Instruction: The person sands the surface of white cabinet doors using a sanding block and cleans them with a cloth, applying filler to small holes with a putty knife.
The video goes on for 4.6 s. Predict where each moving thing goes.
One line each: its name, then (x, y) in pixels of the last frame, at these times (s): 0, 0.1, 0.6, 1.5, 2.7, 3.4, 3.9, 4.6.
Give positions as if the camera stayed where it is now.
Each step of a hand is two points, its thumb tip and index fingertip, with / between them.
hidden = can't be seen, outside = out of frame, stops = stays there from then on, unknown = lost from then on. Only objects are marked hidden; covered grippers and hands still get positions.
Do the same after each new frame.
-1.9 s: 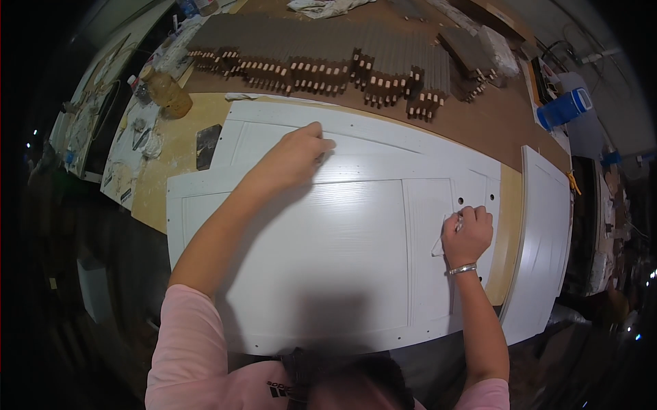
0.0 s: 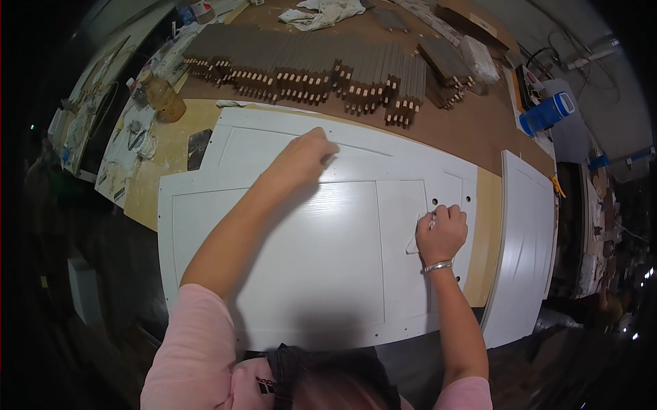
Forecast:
white cabinet door: (308, 260) (308, 260) (308, 260) (308, 260) (306, 257) (297, 251) (317, 249) (317, 249)
white wiping cloth: (419, 236) (419, 236) (413, 243) (417, 236) (415, 233) (398, 231) (425, 252) (429, 252)
small gray sanding block: (330, 157) (313, 160) (324, 154) (323, 147) (159, 218) (172, 237) (387, 185) (293, 168)
left hand: (316, 160)/(330, 146) (308, 164)/(323, 151) (317, 154)/(325, 144) (315, 147)/(328, 140) (162, 224)/(159, 208) (175, 244)/(171, 230) (374, 184)/(390, 177) (281, 177)/(286, 159)
right hand: (431, 215)/(435, 214) (432, 216)/(436, 215) (431, 215)/(435, 216) (433, 215)/(436, 215) (427, 212)/(432, 206) (405, 209)/(409, 207) (442, 231)/(447, 235) (442, 229)/(446, 233)

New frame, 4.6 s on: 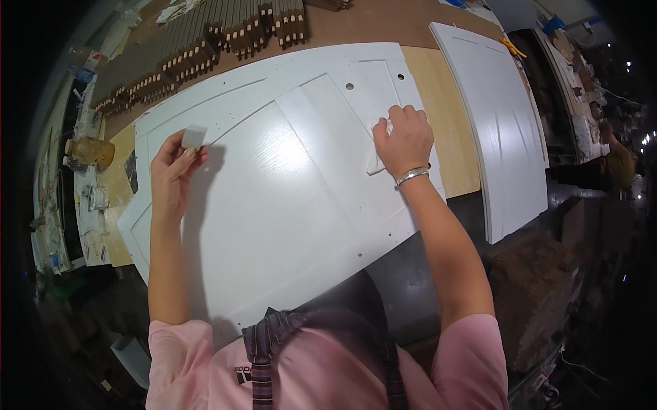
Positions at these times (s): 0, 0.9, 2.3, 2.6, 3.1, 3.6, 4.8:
white wiping cloth: (378, 152) (407, 139) (376, 155) (376, 153) (376, 154) (376, 154) (293, 150)
small gray sanding block: (193, 137) (115, 234) stops
black putty knife: hidden (91, 201) (282, 108) (283, 108) (281, 108) (282, 100) (201, 114)
left hand: (186, 152)/(187, 134) (104, 220)/(101, 217) (273, 112)/(281, 104) (273, 113)/(282, 104) (269, 113)/(277, 105) (267, 104)/(277, 95) (197, 120)/(196, 109)
right hand: (380, 122)/(387, 124) (407, 115)/(414, 113) (382, 124)/(391, 124) (384, 124)/(391, 125) (384, 123)/(392, 125) (382, 124)/(390, 124) (300, 142)/(287, 127)

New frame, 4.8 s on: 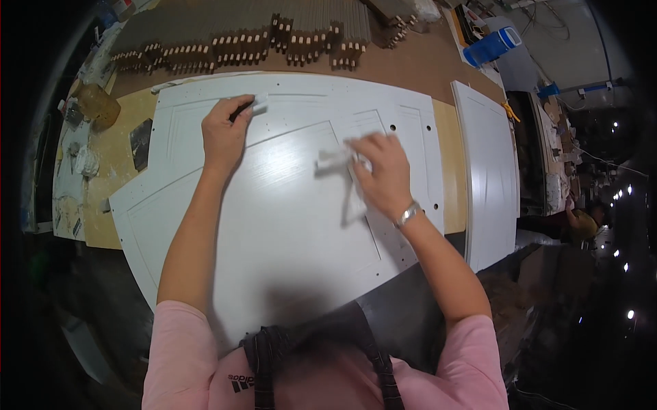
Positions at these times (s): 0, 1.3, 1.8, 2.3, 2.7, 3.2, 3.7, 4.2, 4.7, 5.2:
white cabinet door: (282, 215) (282, 215) (282, 215) (291, 235) (287, 247) (265, 243) stops
white wiping cloth: (344, 169) (332, 268) (264, 353) (281, 338) (294, 343) (289, 352) (141, 252) (119, 204) (139, 235) (147, 214)
black putty knife: (251, 105) (131, 184) (101, 223) (125, 185) (121, 202) (109, 209) (85, 156) (77, 162) stops
left hand: (247, 109)/(248, 97) (134, 196)/(130, 183) (106, 228)/(103, 216) (134, 189)/(138, 176) (126, 206)/(130, 195) (117, 214)/(119, 203) (91, 164)/(89, 151) (122, 228)/(121, 205) (141, 235)/(148, 231) (143, 222)/(153, 219)
right hand: (352, 164)/(344, 148) (332, 285)/(329, 272) (272, 338)/(276, 345) (292, 326)/(288, 332) (307, 332)/(302, 338) (301, 337)/(306, 337) (148, 247)/(143, 241) (151, 193)/(166, 181) (185, 170)/(204, 148) (181, 169)/(197, 147)

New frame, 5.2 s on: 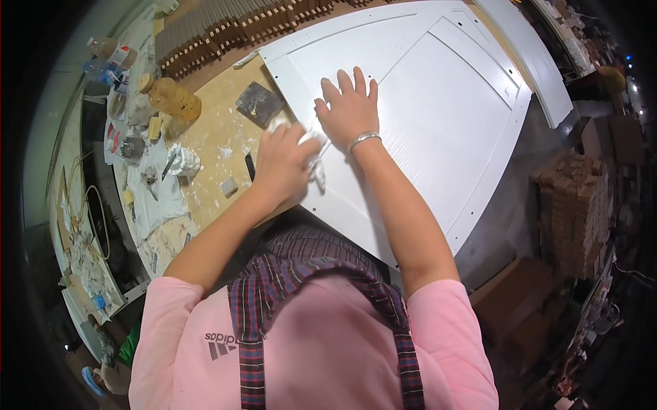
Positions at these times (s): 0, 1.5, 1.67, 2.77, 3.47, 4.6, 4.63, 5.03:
white cabinet door: (431, 138) (431, 138) (431, 138) (439, 142) (414, 141) (428, 150) stops
white wiping cloth: (306, 152) (278, 131) (332, 152) (494, 203) (492, 193) (492, 191) (491, 192) (494, 200)
black putty knife: (168, 165) (168, 165) (168, 165) (168, 165) (168, 165) (268, 124) (276, 121) (298, 112)
left hand: (303, 163)/(317, 152) (289, 151)/(282, 108) (328, 170)/(327, 105) (340, 257)/(333, 239) (323, 267)/(328, 261) (253, 129)/(256, 127) (266, 125)/(269, 123) (287, 118)/(290, 108)
right hand: (324, 101)/(331, 79) (316, 120)/(318, 99) (346, 144)/(338, 132) (503, 199)/(503, 196) (500, 183)/(500, 180) (502, 185)/(501, 185) (501, 184)/(500, 184) (504, 189)/(502, 189)

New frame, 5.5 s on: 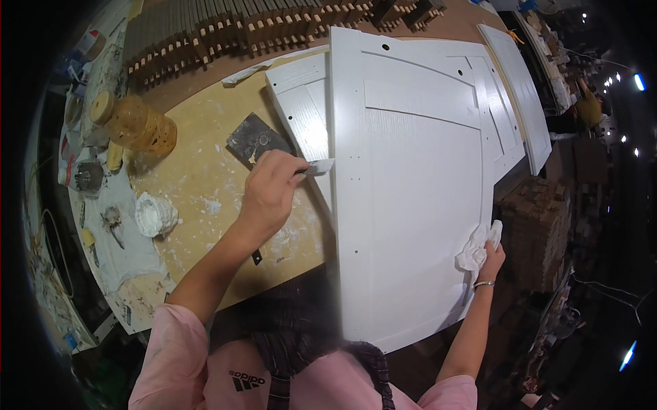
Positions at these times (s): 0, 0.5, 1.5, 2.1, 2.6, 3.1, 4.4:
black putty knife: (310, 168) (312, 164) (315, 125) (310, 121) (314, 123) (317, 119) (188, 195)
left hand: (295, 177)/(302, 167) (296, 173)/(302, 163) (300, 130)/(306, 120) (295, 130)/(301, 120) (298, 131)/(304, 122) (299, 126)/(304, 116) (188, 201)/(190, 184)

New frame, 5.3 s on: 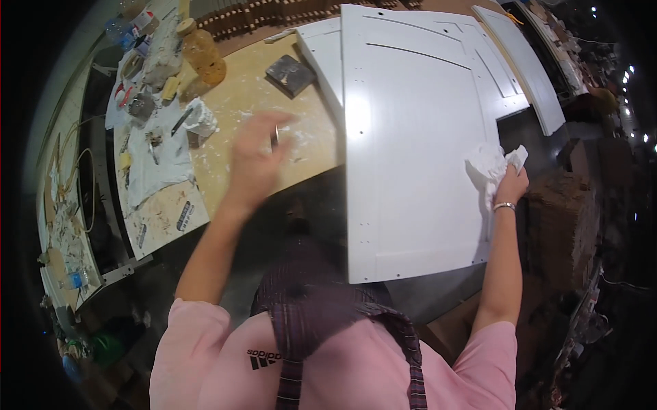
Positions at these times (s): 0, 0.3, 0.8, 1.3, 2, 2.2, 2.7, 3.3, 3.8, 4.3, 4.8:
white wiping cloth: (493, 166) (442, 178) (374, 272) (297, 132) (497, 159) (492, 145) stops
black putty knife: (182, 121) (182, 121) (182, 121) (182, 121) (182, 121) (182, 123) (183, 117) (286, 150) (323, 162) (325, 160) (325, 148)
left hand: (288, 142)/(289, 120) (437, 212)/(443, 166) (350, 271)/(371, 263) (296, 156)/(293, 136) (221, 147)/(218, 136) (186, 123)/(185, 117) (182, 118)/(178, 118) (273, 158)/(280, 151) (314, 173)/(317, 163) (318, 173)/(321, 163) (315, 159)/(320, 149)
right hand: (509, 162)/(511, 161) (456, 180)/(438, 161) (491, 192)/(486, 195) (485, 190)/(483, 195) (500, 168)/(504, 154) (493, 156)/(500, 144) (490, 155)/(497, 144) (486, 151)/(498, 144) stops

